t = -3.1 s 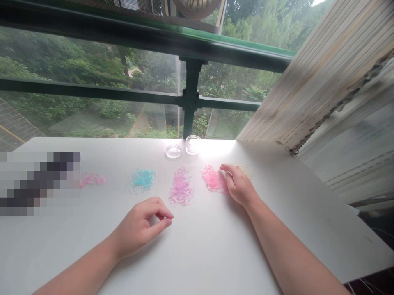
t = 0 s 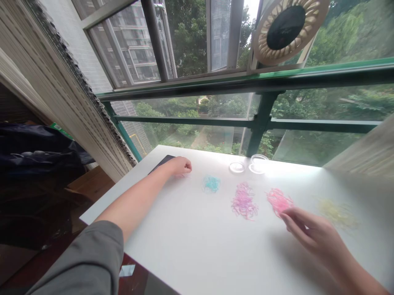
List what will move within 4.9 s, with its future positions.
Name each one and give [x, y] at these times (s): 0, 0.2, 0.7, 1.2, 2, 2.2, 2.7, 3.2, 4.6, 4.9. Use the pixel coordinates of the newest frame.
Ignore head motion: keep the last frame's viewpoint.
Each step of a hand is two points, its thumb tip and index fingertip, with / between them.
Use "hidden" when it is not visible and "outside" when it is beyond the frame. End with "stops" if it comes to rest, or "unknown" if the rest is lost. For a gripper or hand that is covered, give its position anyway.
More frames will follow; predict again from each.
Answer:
small pink rubber band: hidden [189, 166] [186, 169] [242, 224] [241, 225] [242, 229] [241, 224] [242, 217] stops
left hand: [188, 172]/[190, 172] [190, 168]/[190, 168] [186, 167]/[186, 168] [239, 220]/[242, 223] [243, 228]/[235, 219] [242, 232]/[229, 217] [237, 225]/[235, 221] [235, 218]/[239, 216] [239, 218]/[239, 222] [238, 218]/[239, 222]
right hand: [284, 218]/[281, 223] [282, 219]/[281, 224] [281, 218]/[279, 223] [256, 229]/[247, 209] [249, 228]/[241, 219] [247, 230]/[239, 223] [245, 228]/[245, 232] [250, 221]/[247, 224] [250, 225]/[248, 227] [251, 225]/[248, 226]

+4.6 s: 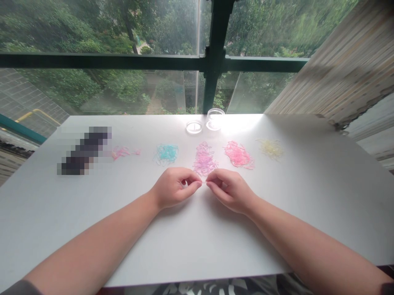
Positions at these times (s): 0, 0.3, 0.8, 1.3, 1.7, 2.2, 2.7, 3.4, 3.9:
small pink rubber band: [204, 183] [204, 182] [204, 181] [205, 181] [205, 182] [210, 180] [241, 149] [239, 148] hidden
left hand: [200, 184]/[201, 187] [199, 183]/[201, 187] [198, 184]/[201, 186] [198, 185]/[200, 188] [199, 187]/[202, 189] [191, 179]/[188, 183] [173, 167]/[170, 172] [170, 166]/[168, 171] [188, 175]/[177, 174]
right hand: [211, 186]/[210, 188] [212, 185]/[210, 187] [212, 184]/[210, 186] [215, 175]/[213, 183] [210, 183]/[209, 183] [214, 181]/[214, 184] [245, 152]/[241, 152] [244, 152]/[238, 152] [247, 154]/[239, 146]

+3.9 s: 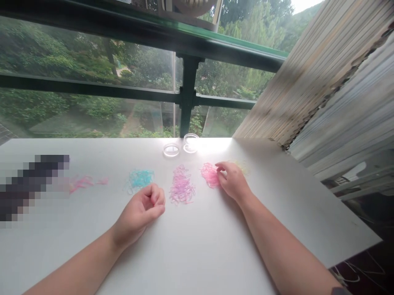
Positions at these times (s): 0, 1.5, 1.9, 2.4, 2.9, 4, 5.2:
right hand: [222, 175]/[214, 168] [223, 176]/[212, 164] [221, 177]/[211, 164] [219, 178]/[209, 164] [216, 180]/[206, 164] [216, 175]/[215, 158] [220, 173]/[215, 170]

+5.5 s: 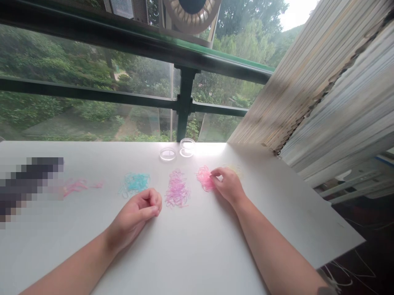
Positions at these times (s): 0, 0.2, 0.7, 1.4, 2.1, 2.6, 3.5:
left hand: [158, 207]/[150, 209] [158, 207]/[149, 209] [158, 207]/[149, 209] [186, 203]/[192, 194] [212, 184]/[214, 176] [214, 189]/[213, 181] [208, 187]/[213, 172]
right hand: [215, 177]/[211, 177] [215, 177]/[211, 176] [219, 171]/[214, 170] [225, 165]/[214, 163] [221, 164]/[218, 156] [231, 159]/[222, 157] [243, 158]/[228, 157]

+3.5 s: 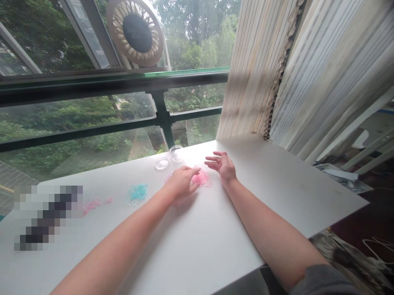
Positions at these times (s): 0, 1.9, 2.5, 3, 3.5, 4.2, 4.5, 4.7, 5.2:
small pink rubber band: hidden hidden hidden [114, 201] [105, 203] [165, 208] [170, 216] [172, 215] [171, 219]
right hand: [224, 151]/[213, 154] [218, 165]/[220, 171] [191, 197]/[197, 200] [189, 199]/[196, 203] [190, 200]/[196, 204] [178, 211]/[177, 207] [175, 218]/[177, 220] [175, 216]/[178, 220] [178, 218]/[178, 223]

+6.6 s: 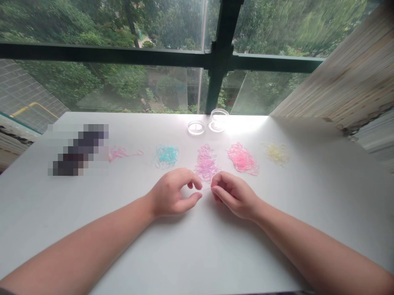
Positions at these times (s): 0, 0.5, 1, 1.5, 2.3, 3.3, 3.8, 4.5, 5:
small pink rubber band: [209, 188] [206, 191] [206, 193] [206, 191] [251, 158] hidden hidden hidden hidden
left hand: [197, 194]/[201, 190] [200, 191]/[202, 192] [199, 191]/[200, 192] [198, 191]/[200, 192] [193, 190]/[196, 193] [195, 191]/[196, 194] [194, 191]/[196, 194] [138, 154]/[140, 156] [105, 160]/[107, 149]
right hand: [214, 189]/[215, 193] [213, 192]/[214, 195] [213, 197]/[214, 194] [217, 194]/[216, 195] [257, 159]/[252, 160] [258, 157]/[246, 151] [243, 174]/[238, 176] [225, 191]/[241, 194] [223, 189]/[240, 192]

